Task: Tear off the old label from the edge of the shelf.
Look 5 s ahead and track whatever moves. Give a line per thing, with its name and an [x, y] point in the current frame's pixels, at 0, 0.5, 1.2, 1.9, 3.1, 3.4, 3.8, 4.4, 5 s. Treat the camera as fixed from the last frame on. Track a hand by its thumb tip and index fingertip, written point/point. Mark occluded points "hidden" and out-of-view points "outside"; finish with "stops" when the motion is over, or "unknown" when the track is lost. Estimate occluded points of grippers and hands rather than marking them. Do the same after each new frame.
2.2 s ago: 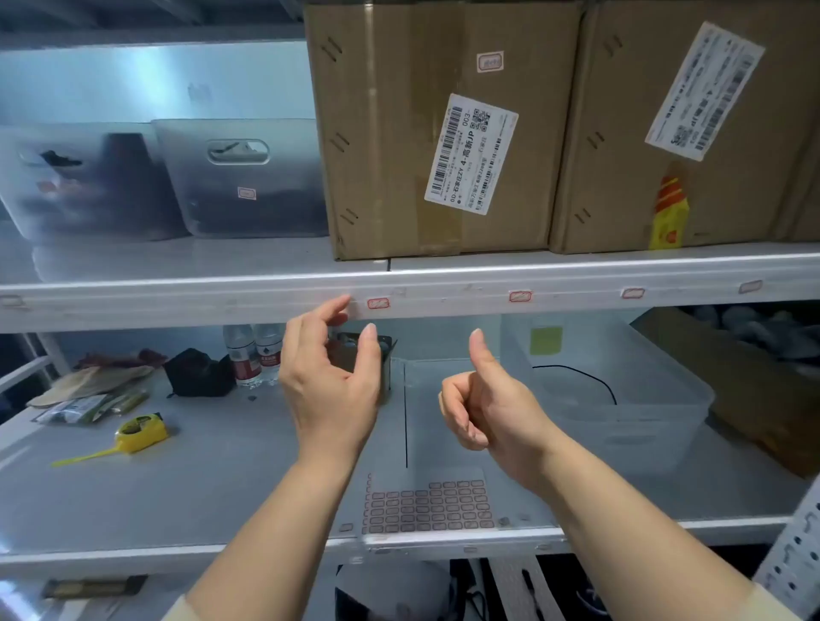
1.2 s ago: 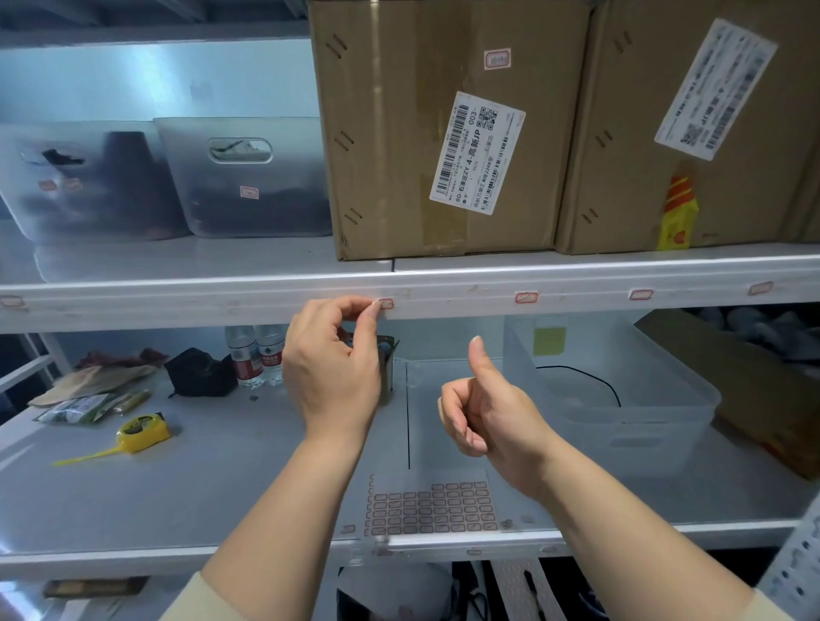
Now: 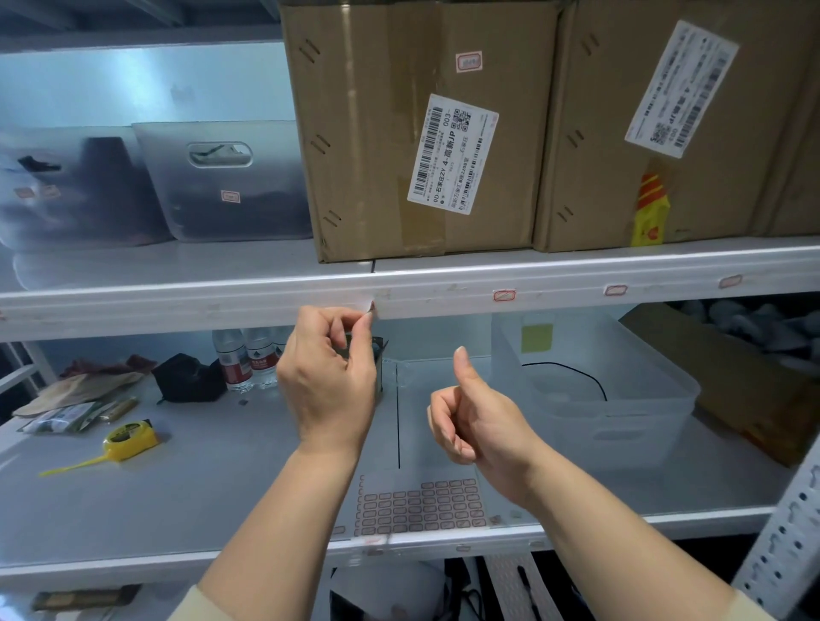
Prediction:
small red-bordered white label: [372, 307] [434, 357] [486, 342] [491, 352] [474, 376] [471, 370] [471, 365] [478, 355] [512, 363]
small red-bordered white label: [505, 296] [505, 296] [505, 296] [505, 296] [500, 296] [500, 297] [499, 304] [483, 349] hidden
left hand: [360, 313]/[346, 336] [433, 362]/[409, 365] [476, 346]/[478, 341] [480, 352]/[477, 356] [461, 372]/[462, 378] [458, 368]/[460, 371] [457, 364]/[459, 366] [476, 366]/[474, 353] [499, 364]/[499, 371]
right hand: [454, 346]/[449, 436] [436, 355]/[437, 358] [490, 349]/[487, 348] [528, 315]/[515, 311] [521, 300]/[519, 305] [519, 305]/[518, 310] [514, 313]/[515, 319] [492, 356]/[500, 363] [607, 313]/[606, 315]

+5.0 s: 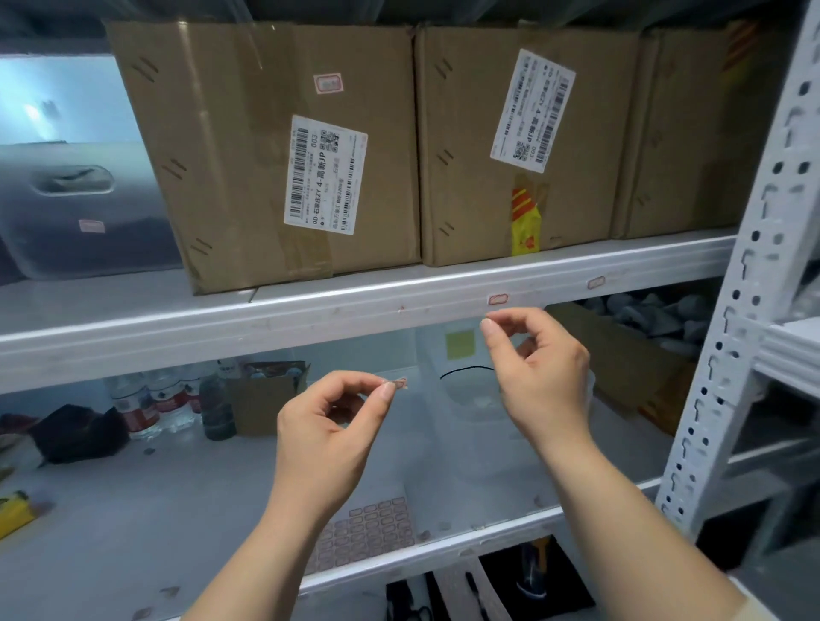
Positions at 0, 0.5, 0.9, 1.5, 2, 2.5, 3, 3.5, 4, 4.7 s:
small red-bordered white label: [400, 383] [429, 384] [425, 388] [427, 391] [426, 388] [428, 386] [435, 381] [436, 375] [450, 379] [487, 375]
small red-bordered white label: [498, 300] [498, 300] [495, 299] [493, 301] [493, 300] [493, 306] [487, 322] [444, 372] hidden hidden
left hand: [387, 385]/[387, 392] [419, 382]/[414, 386] [410, 387]/[411, 393] [416, 388]/[415, 394] [414, 387]/[413, 391] [417, 385]/[415, 389] [423, 378]/[424, 386] [437, 384]/[432, 379] [434, 379]/[437, 385] [478, 375]/[473, 379]
right hand: [489, 323]/[488, 325] [515, 302]/[512, 291] [510, 294]/[509, 298] [509, 300]/[510, 308] [510, 306]/[510, 312] [507, 314]/[505, 318] [504, 326]/[502, 330] [451, 371]/[460, 381] [516, 332]/[513, 336] [611, 283]/[610, 276]

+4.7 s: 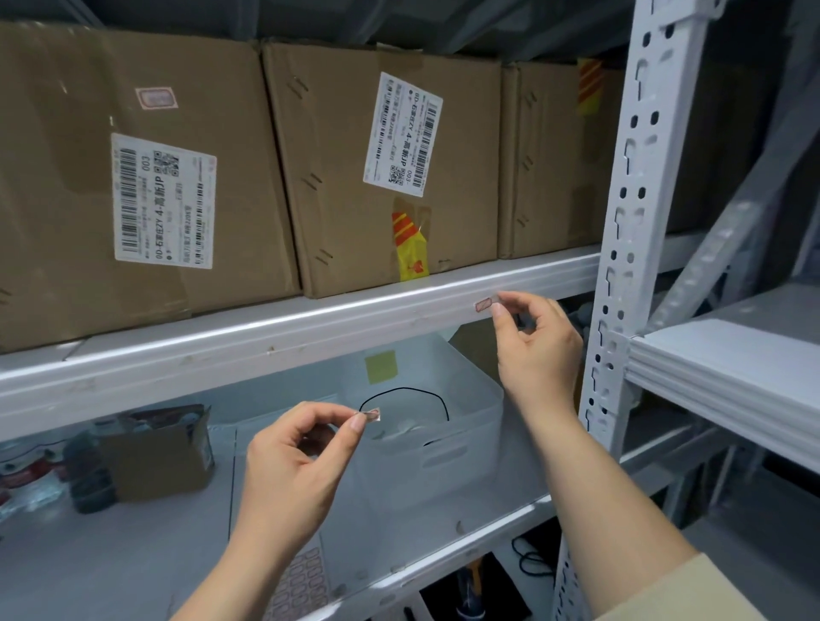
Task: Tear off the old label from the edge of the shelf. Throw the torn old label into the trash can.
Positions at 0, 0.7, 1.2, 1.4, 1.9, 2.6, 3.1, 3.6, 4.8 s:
small red-bordered white label: [372, 415] [372, 417] [367, 425] [363, 427] [352, 436] [270, 493] [136, 588] outside outside
small red-bordered white label: [483, 305] [481, 305] [482, 306] [481, 305] [477, 309] [278, 497] hidden hidden hidden
left hand: [361, 417]/[358, 421] [355, 421]/[358, 420] [349, 428]/[353, 428] [348, 430]/[348, 431] [335, 439]/[338, 438] [256, 505]/[267, 500] [133, 601]/[129, 604] outside outside
right hand: [498, 304]/[496, 297] [489, 299]/[489, 304] [491, 303]/[499, 308] [489, 303]/[506, 311] [491, 316]/[502, 329] [282, 493]/[313, 489] [132, 599]/[165, 585] outside outside

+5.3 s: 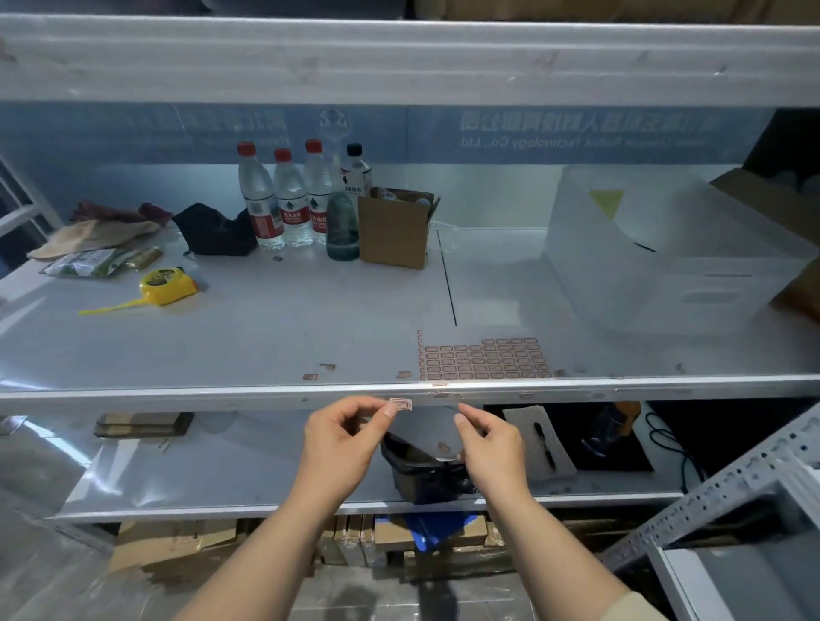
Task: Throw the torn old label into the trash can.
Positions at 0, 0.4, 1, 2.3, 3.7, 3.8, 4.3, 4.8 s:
small red-bordered white label: [400, 405] [401, 414] [402, 413] [410, 411] [458, 410] [465, 411] [487, 414] [499, 407]
small red-bordered white label: [441, 396] [441, 396] [441, 396] [442, 398] [463, 411] hidden hidden hidden
left hand: [391, 407]/[394, 411] [394, 414]/[397, 417] [395, 413]/[399, 416] [404, 413]/[405, 416] [453, 413]/[456, 416] [460, 415]/[462, 421] [483, 415]/[483, 418] [493, 404]/[494, 409]
right hand: [459, 414]/[457, 403] [454, 410]/[453, 398] [449, 399]/[448, 399] [443, 400]/[441, 401] [461, 409]/[465, 421] [466, 413]/[470, 416] [492, 418]/[489, 418] [546, 404]/[546, 394]

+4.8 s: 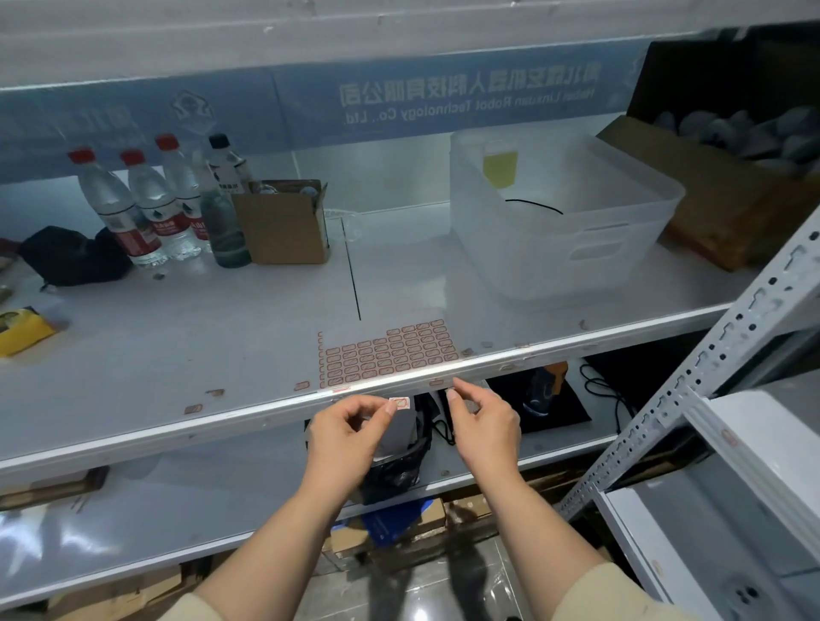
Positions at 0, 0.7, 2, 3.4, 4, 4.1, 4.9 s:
small red-bordered white label: [398, 403] [395, 406] [383, 405] [381, 410] [395, 401] [399, 397] [413, 396]
small red-bordered white label: [437, 383] [437, 383] [432, 383] [433, 385] [439, 386] [439, 387] [426, 404]
left hand: [391, 401]/[393, 407] [387, 404]/[389, 404] [374, 403]/[376, 404] [371, 409]/[374, 413] [388, 400]/[390, 401] [392, 401]/[392, 401] [416, 420]/[417, 398]
right hand: [454, 388]/[456, 376] [452, 392]/[451, 386] [435, 383]/[432, 385] [435, 386]/[432, 385] [441, 393]/[438, 394] [442, 395]/[438, 396] [428, 407]/[423, 413]

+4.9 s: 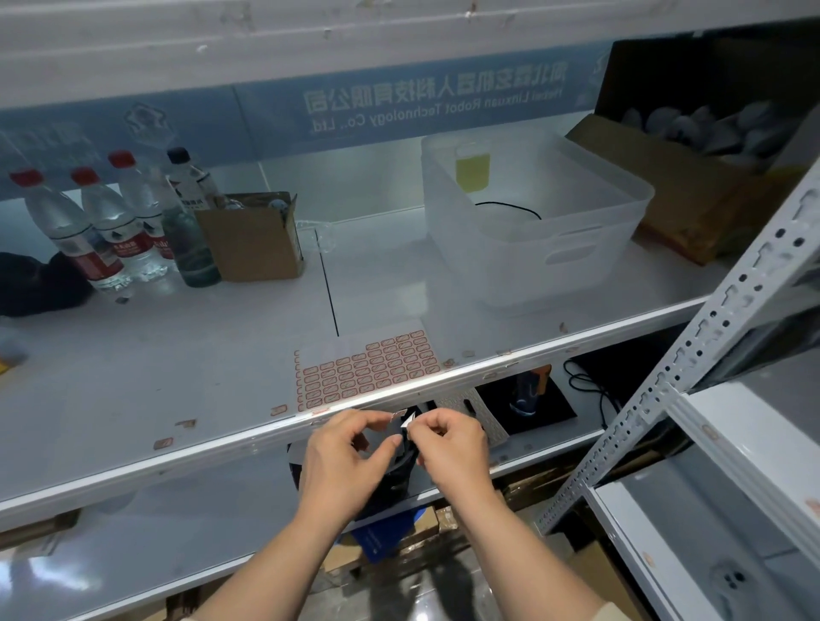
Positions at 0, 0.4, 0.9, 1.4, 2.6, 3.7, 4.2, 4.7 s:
small red-bordered white label: [395, 415] [401, 431] [409, 422] [427, 424] [439, 387] [448, 387] [449, 386] [456, 388]
left hand: [399, 440]/[398, 417] [402, 442]/[404, 432] [401, 422]/[404, 424] [422, 422]/[423, 420] [432, 389]/[433, 385] [440, 388]/[441, 383] [443, 389]/[443, 383] [450, 391]/[451, 387]
right hand: [411, 425]/[406, 431] [402, 432]/[397, 436] [419, 418]/[420, 418] [425, 425]/[424, 427] [487, 380]/[484, 384] [488, 379]/[485, 382] [493, 381]/[488, 385] [499, 386]/[495, 391]

